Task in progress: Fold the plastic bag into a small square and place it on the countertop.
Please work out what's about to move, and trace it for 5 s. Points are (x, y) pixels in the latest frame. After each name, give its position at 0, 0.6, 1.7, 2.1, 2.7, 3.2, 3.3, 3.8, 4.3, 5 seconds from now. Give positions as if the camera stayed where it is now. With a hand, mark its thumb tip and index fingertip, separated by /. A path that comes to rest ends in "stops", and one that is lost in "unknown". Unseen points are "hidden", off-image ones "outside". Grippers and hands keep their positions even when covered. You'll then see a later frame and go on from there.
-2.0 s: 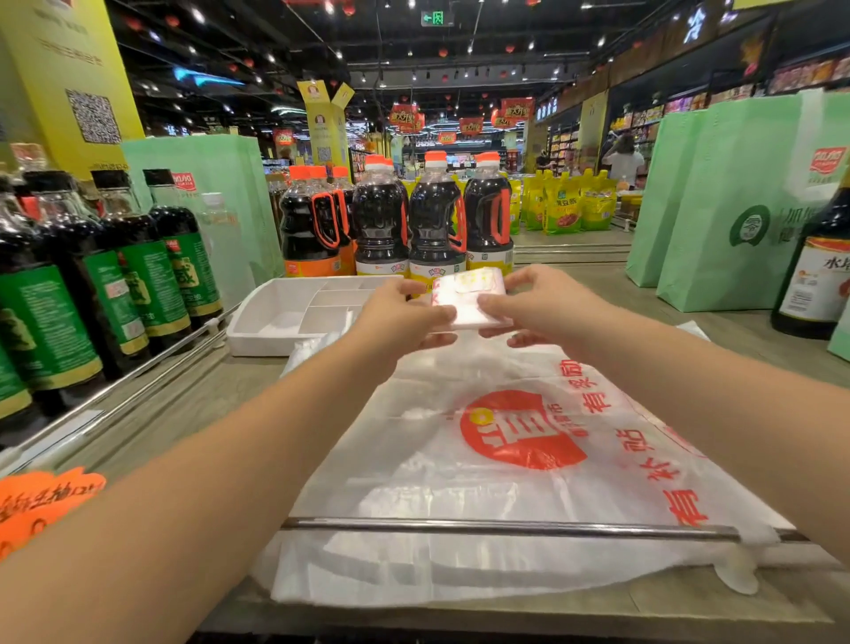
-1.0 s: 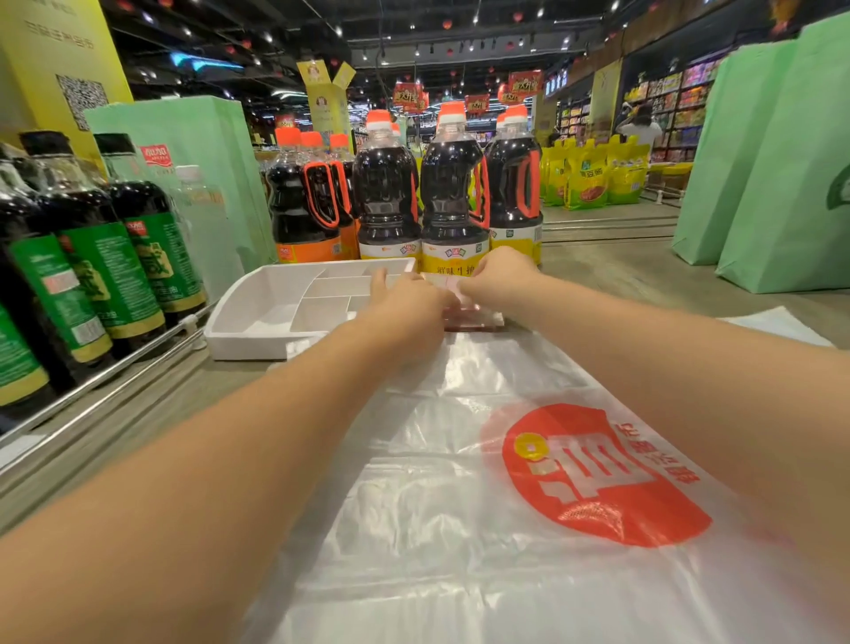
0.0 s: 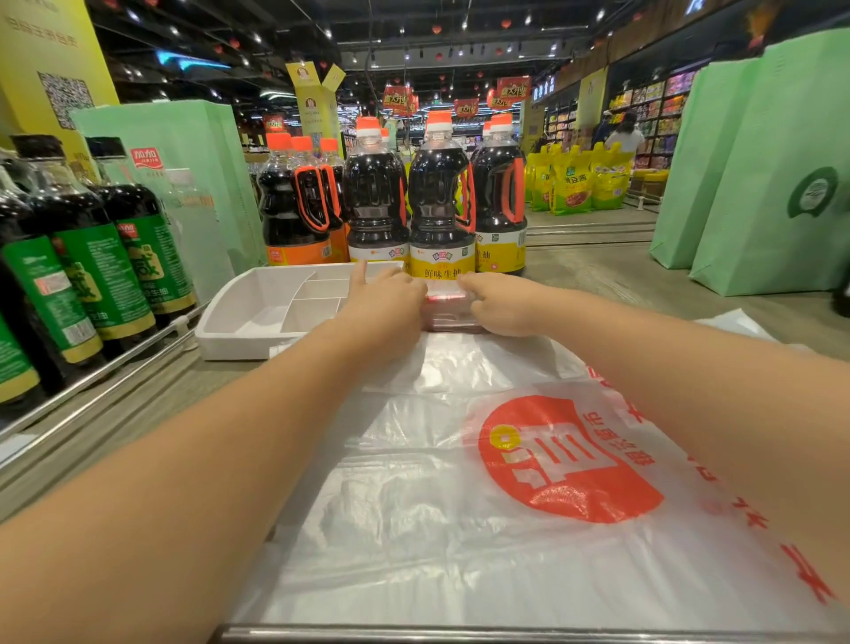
white plastic bag with red logo: (525, 462) (549, 442) (548, 414) (544, 419) (555, 412) (545, 396) (545, 395) (574, 416) (559, 420) (542, 424)
left hand: (411, 315)/(419, 301) (558, 554)/(531, 459) (486, 571)/(529, 471) (495, 515)/(531, 485) (350, 462)/(376, 454) (302, 445)/(269, 403) (293, 440)/(259, 384) (587, 523)/(603, 437) (489, 519)/(500, 434) (455, 464)/(493, 451)
right hand: (476, 304)/(465, 288) (667, 490)/(607, 428) (800, 637)/(652, 479) (759, 584)/(646, 481) outside outside outside (718, 476)/(654, 386) (771, 520)/(691, 428) (737, 487)/(682, 458)

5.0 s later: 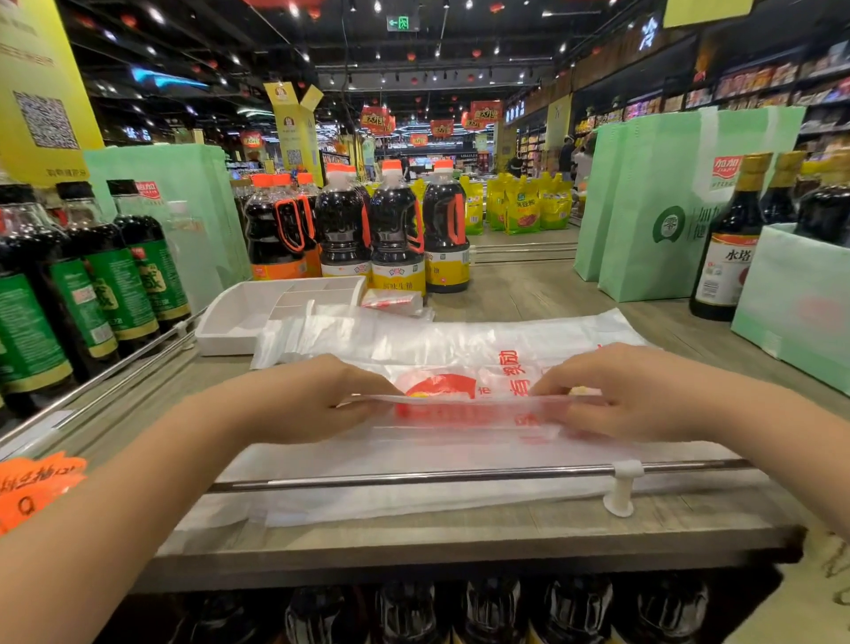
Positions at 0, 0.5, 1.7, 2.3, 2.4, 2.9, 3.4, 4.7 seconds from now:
white plastic bag with red logo: (462, 396) (457, 370) (475, 399) (451, 377) (450, 359) (448, 359) (457, 394) (463, 340)
left hand: (383, 407)/(411, 401) (363, 371)/(360, 353) (421, 415)/(428, 375) (402, 383)/(401, 384) (405, 368)/(394, 366) (409, 370)/(413, 334) (427, 419)/(441, 377) (435, 329)/(437, 333)
right hand: (546, 410)/(526, 400) (544, 360)/(541, 328) (544, 396)/(557, 363) (507, 377)/(493, 360) (503, 365)/(490, 332) (490, 357)/(489, 331) (499, 411)/(484, 371) (506, 321)/(501, 271)

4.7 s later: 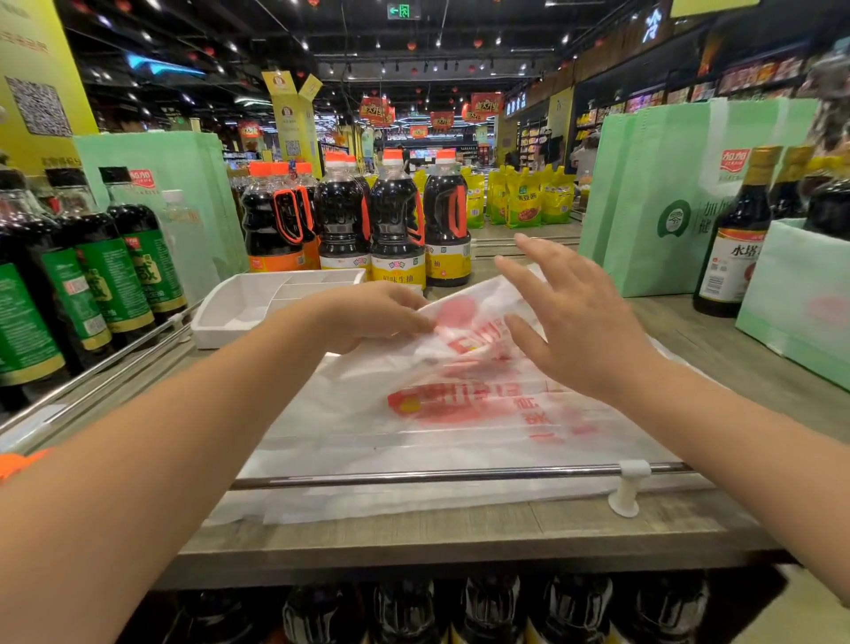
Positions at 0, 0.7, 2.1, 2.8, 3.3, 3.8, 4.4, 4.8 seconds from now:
white plastic bag with red logo: (465, 335) (475, 360) (480, 357) (480, 363) (483, 367) (489, 372) (489, 375) (491, 367)
left hand: (437, 323)/(438, 327) (463, 341)/(466, 323) (478, 366)/(459, 391) (494, 400)/(473, 327) (474, 403)/(474, 371) (465, 429)/(488, 391) (467, 397)/(481, 381) (468, 381)/(470, 388)
right hand: (510, 316)/(506, 264) (501, 367)/(470, 346) (495, 382)/(511, 407) (492, 401)/(505, 380) (496, 405)/(495, 374) (523, 401)/(493, 394) (529, 404)/(493, 383) (516, 410)/(502, 406)

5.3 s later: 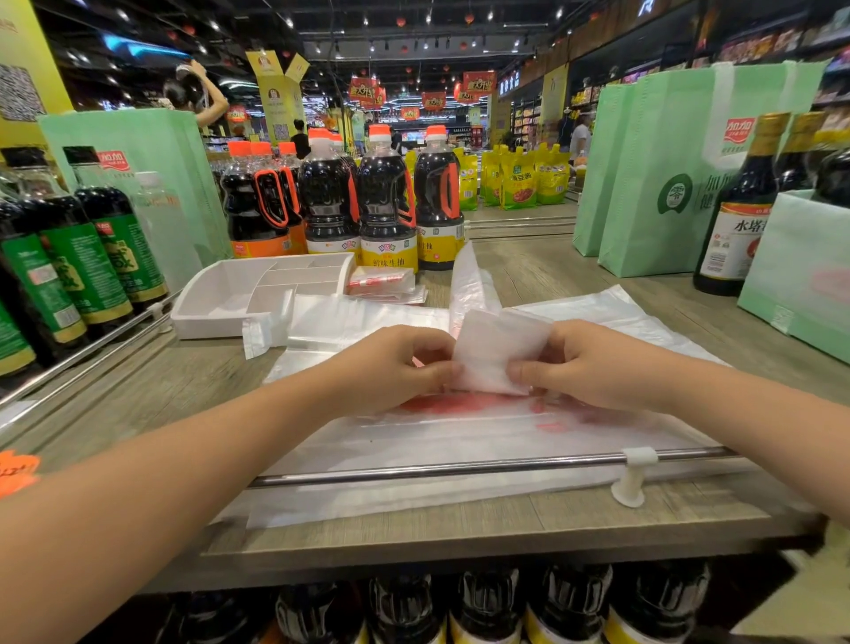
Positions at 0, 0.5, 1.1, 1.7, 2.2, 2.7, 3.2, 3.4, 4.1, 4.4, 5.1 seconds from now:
white plastic bag with red logo: (494, 348) (489, 370) (487, 344) (485, 344) (485, 347) (485, 347) (486, 353) (482, 356) (484, 358) (485, 359) (483, 340)
left hand: (461, 367)/(468, 370) (464, 402)/(459, 405) (467, 363)/(465, 375) (469, 352)/(442, 384) (470, 356)/(437, 389) (469, 369)/(445, 347) (468, 376)/(472, 346) (474, 397)/(474, 358) (451, 384)/(470, 368) (440, 379)/(465, 366) (453, 346)/(451, 357)
right hand: (508, 366)/(522, 382) (508, 403)/(499, 405) (499, 351)/(500, 367) (488, 359)/(499, 372) (488, 373)/(502, 364) (490, 374)/(516, 324) (508, 366)/(500, 348) (504, 377)/(499, 365) (501, 398)/(477, 349) (527, 382)/(487, 365) (506, 348)/(498, 358)

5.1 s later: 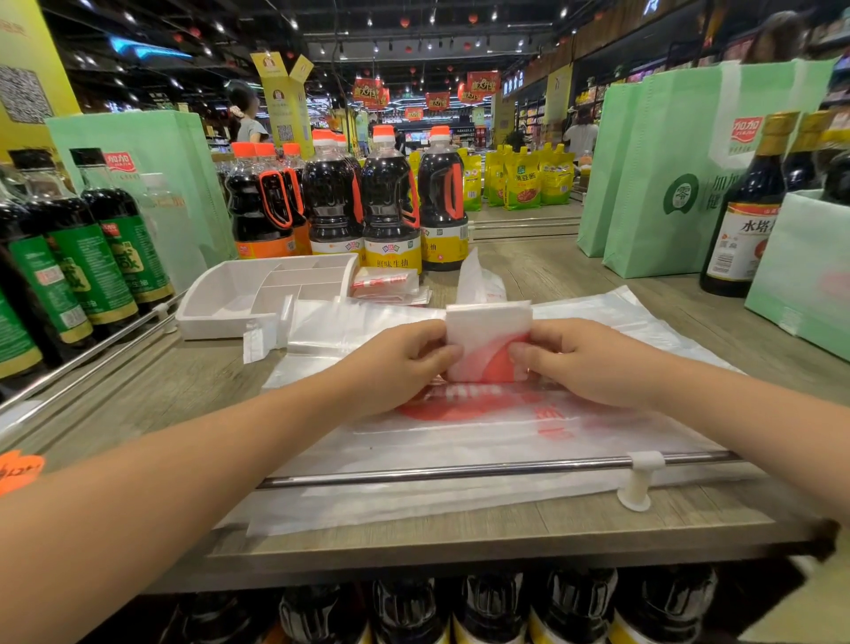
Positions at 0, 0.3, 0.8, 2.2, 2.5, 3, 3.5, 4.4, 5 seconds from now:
white plastic bag with red logo: (487, 341) (490, 346) (487, 354) (491, 370) (496, 374) (499, 375) (491, 341) (492, 352) (494, 372)
left hand: (457, 348)/(455, 359) (461, 343)/(457, 355) (467, 359)/(451, 322) (464, 402)/(479, 361) (464, 400)/(482, 363) (472, 398)/(485, 367) (469, 355)/(473, 363) (470, 371)/(469, 376) (474, 405)/(472, 355)
right hand: (510, 349)/(503, 359) (507, 352)/(510, 362) (501, 367)/(526, 345) (516, 401)/(483, 380) (521, 399)/(495, 380) (516, 394)/(501, 384) (502, 348)/(497, 339) (506, 370)/(501, 335) (510, 403)/(489, 353)

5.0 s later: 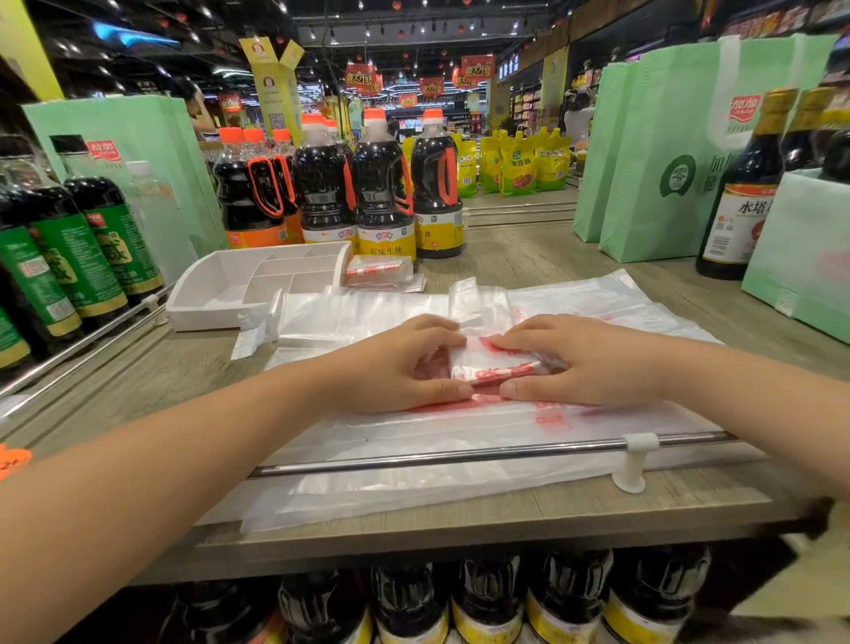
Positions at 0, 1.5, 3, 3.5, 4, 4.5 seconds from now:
white plastic bag with red logo: (489, 359) (486, 324) (462, 359) (462, 363) (463, 363) (460, 355)
left hand: (469, 392)/(467, 341) (459, 324)/(454, 334) (445, 350)/(444, 346) (439, 365)/(446, 334) (447, 361)/(449, 329) (425, 334)/(428, 335)
right hand: (505, 389)/(484, 339) (500, 327)/(510, 279) (478, 357)/(463, 318) (495, 366)/(485, 332) (481, 363)/(469, 329) (481, 357)/(507, 363)

